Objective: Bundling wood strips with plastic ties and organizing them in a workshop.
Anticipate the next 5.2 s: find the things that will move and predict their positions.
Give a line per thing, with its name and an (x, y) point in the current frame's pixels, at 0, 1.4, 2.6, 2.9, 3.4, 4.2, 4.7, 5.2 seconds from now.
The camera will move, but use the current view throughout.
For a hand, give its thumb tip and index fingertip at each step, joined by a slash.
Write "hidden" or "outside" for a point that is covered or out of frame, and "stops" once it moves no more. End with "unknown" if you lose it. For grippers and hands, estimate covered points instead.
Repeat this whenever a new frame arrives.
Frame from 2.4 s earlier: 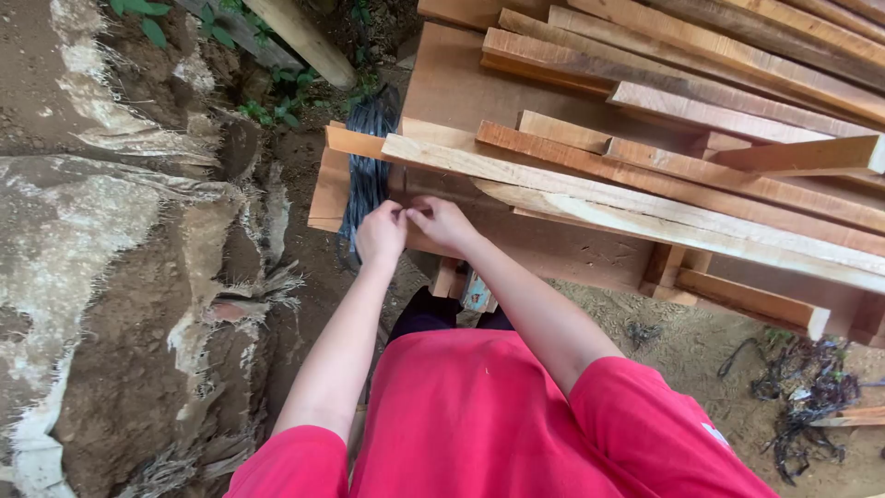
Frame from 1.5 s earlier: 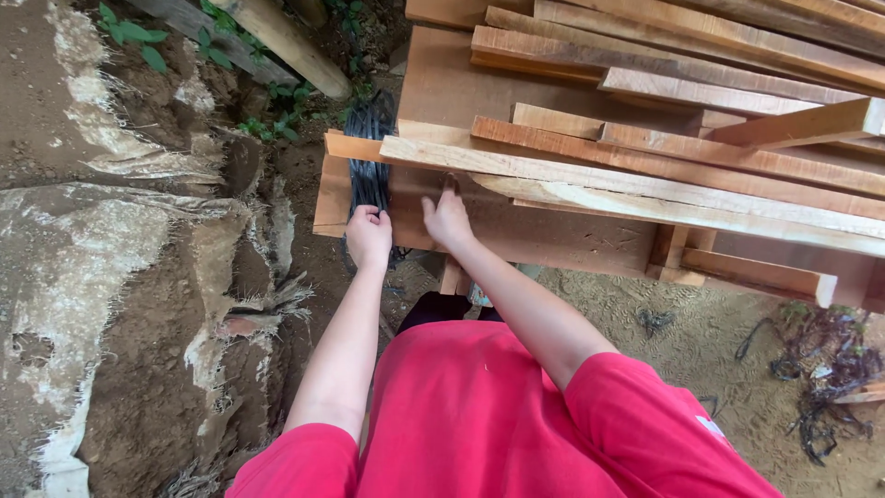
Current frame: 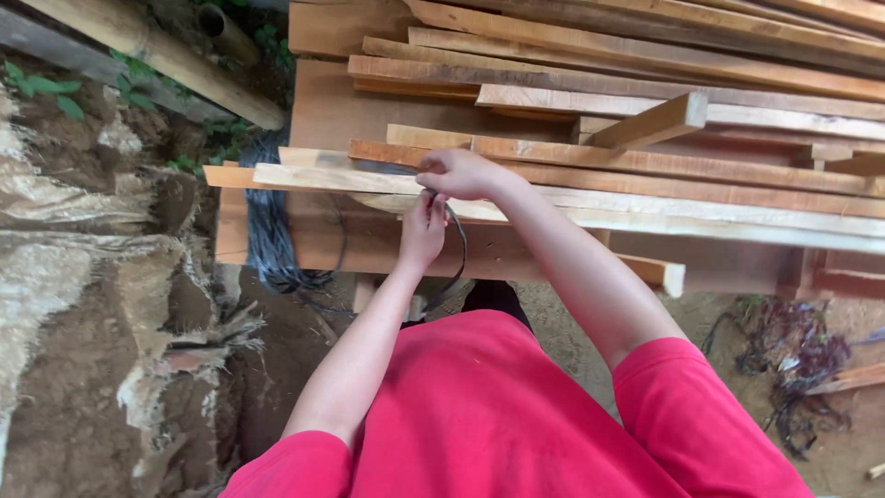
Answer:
dark plastic tie: (458, 232) (582, 210) (579, 151) (579, 133) (573, 141) (557, 162) (559, 153) (573, 151)
left hand: (440, 197)/(448, 204) (494, 217)/(492, 217) (554, 202)/(557, 212) (552, 188)/(548, 205) (563, 174)/(544, 183) (560, 125)/(546, 139) (555, 70)/(531, 50) (578, 124)/(576, 124)
right hand: (423, 184)/(421, 176) (479, 115)/(501, 123) (587, 141)/(578, 130) (572, 138)/(580, 138) (572, 138)/(582, 147) (550, 135)/(550, 138) (556, 133)/(558, 141) (566, 115)/(567, 136)

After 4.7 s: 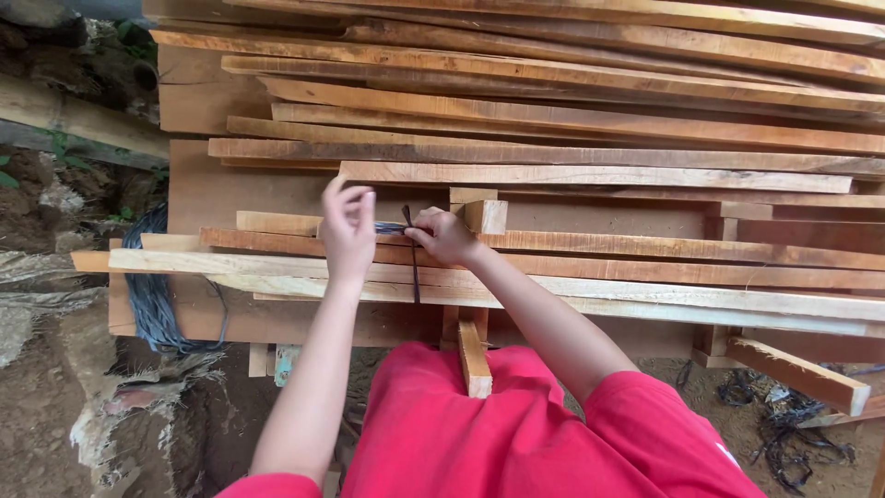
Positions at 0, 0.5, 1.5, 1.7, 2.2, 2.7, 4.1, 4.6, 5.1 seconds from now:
dark plastic tie: (413, 252) (415, 259) (413, 264) (413, 269) (413, 271) (414, 264) (418, 259) (423, 255) (416, 255)
left hand: (370, 193)/(344, 173) (408, 239)/(410, 236) (418, 233)/(412, 230) (416, 232)/(410, 232) (421, 231)/(415, 234) (414, 229)/(410, 232) (421, 217)/(421, 247) (423, 269)/(427, 250) (417, 219)/(415, 223)
right hand: (408, 233)/(414, 239) (411, 218)/(419, 235) (419, 235)/(414, 229) (415, 244)/(416, 235) (419, 243)/(423, 235) (425, 236)/(423, 229) (416, 196)/(417, 211) (419, 191)/(422, 203) (414, 196)/(418, 211)

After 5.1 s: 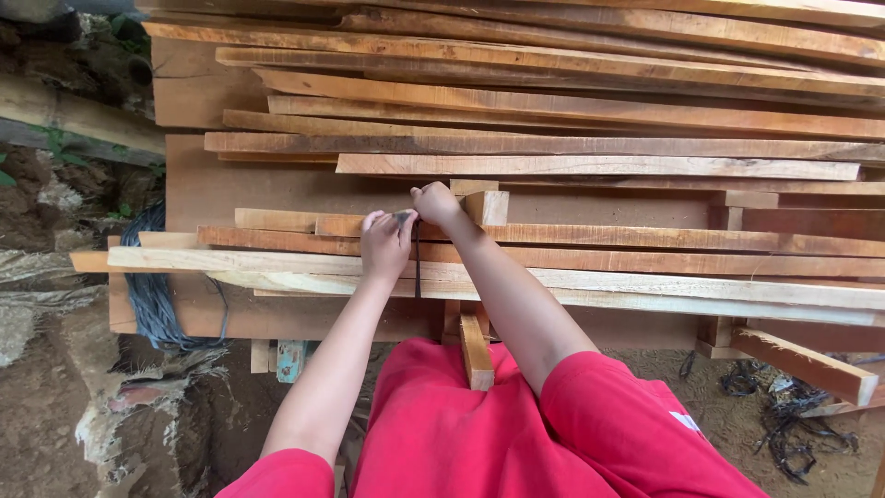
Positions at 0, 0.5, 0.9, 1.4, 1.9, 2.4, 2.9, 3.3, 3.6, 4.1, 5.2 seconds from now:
left hand: (417, 216)/(416, 220) (424, 221)/(423, 244) (424, 235)/(416, 253) (425, 235)/(420, 254) (411, 188)/(415, 216) (417, 209)/(417, 234) (415, 230)/(415, 214) (408, 217)/(409, 213) (402, 205)/(401, 211) (403, 178)/(403, 193) (409, 212)/(407, 209)
right hand: (414, 193)/(419, 207) (418, 196)/(426, 203) (415, 186)/(420, 193) (421, 219)/(421, 224) (423, 203)/(427, 212) (413, 197)/(417, 202) (417, 200)/(416, 204) (414, 192)/(412, 199) (411, 191)/(405, 194) (406, 209)/(405, 204) (410, 214)/(410, 204)

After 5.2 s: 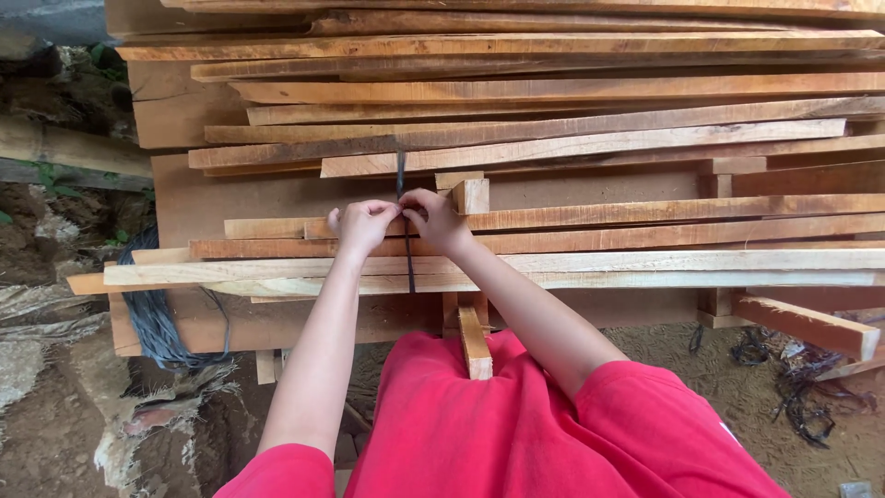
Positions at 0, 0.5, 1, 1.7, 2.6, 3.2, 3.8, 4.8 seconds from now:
dark plastic tie: (408, 245) (411, 248) (408, 249) (408, 246) (407, 240) (406, 237) (435, 229) (435, 229)
left hand: (400, 209)/(399, 206) (402, 214)/(403, 211) (401, 209)/(401, 206) (400, 206)/(400, 207) (399, 191)/(398, 195) (394, 189)/(390, 186) (445, 291)/(444, 231) (448, 290)/(438, 241)
right hand: (402, 211)/(401, 201) (411, 207)/(405, 207) (400, 232)/(411, 220) (410, 212)/(416, 215) (404, 221)/(414, 222) (414, 242)/(422, 231) (527, 286)/(519, 234) (512, 269)/(515, 240)

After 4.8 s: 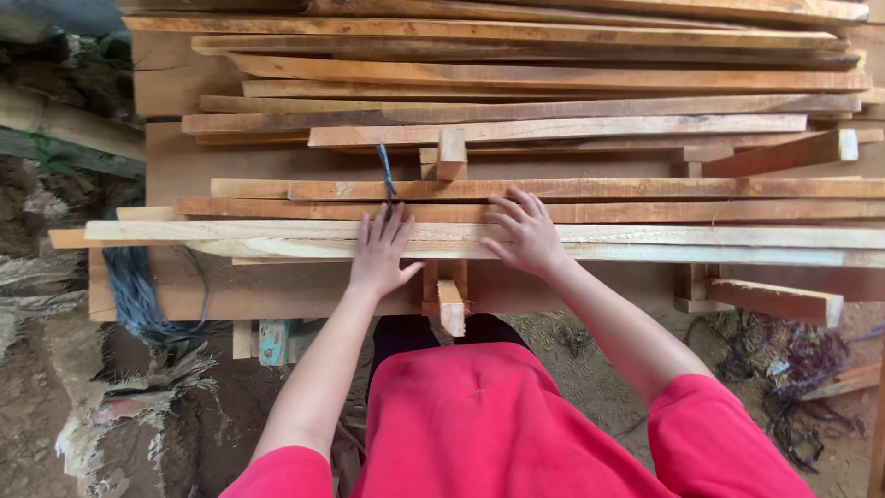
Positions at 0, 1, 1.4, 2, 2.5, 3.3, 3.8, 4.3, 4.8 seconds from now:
dark plastic tie: hidden hidden hidden (189, 297) (240, 297) (614, 338) (744, 235) (716, 221) (654, 292)
left hand: (421, 267)/(412, 216) (197, 350)/(192, 345) (193, 334)/(185, 332) (178, 318)/(201, 312) (247, 293)/(254, 291) (586, 354)/(578, 343) (636, 290)/(658, 226) (623, 279)/(658, 222) (657, 261)/(646, 226)
right hand: (481, 243)/(484, 214) (221, 338)/(226, 328) (197, 326)/(203, 318) (192, 286)/(205, 296) (263, 318)/(264, 293) (655, 291)/(628, 278) (729, 247)/(727, 233) (713, 246)/(704, 243) (674, 298)/(655, 295)

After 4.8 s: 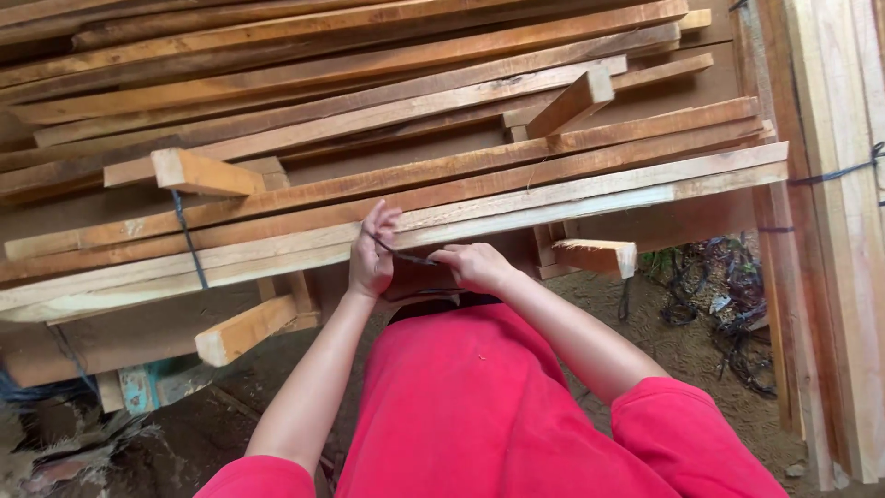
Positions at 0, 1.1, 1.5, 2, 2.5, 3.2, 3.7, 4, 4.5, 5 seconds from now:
dark plastic tie: (418, 260) (440, 302) (416, 298) (428, 223) (443, 140) (449, 130) (469, 210) (467, 222) (472, 202) (466, 198)
left hand: (391, 233)/(387, 200) (402, 180)/(390, 173) (442, 162)/(420, 177) (439, 186)/(436, 192) (447, 156)/(439, 167) (452, 149)/(449, 153) (454, 148)/(454, 153) (452, 163)/(452, 161) (452, 161)/(454, 163) (451, 163)/(455, 169)
right hand: (450, 261)/(435, 261) (475, 259)/(470, 254) (473, 255)/(467, 253) (466, 269)/(464, 273) (467, 221)/(462, 238) (468, 232)/(466, 252) (470, 206)/(468, 227) (465, 205)/(459, 225) (464, 144)/(466, 162) (444, 135)/(440, 143)

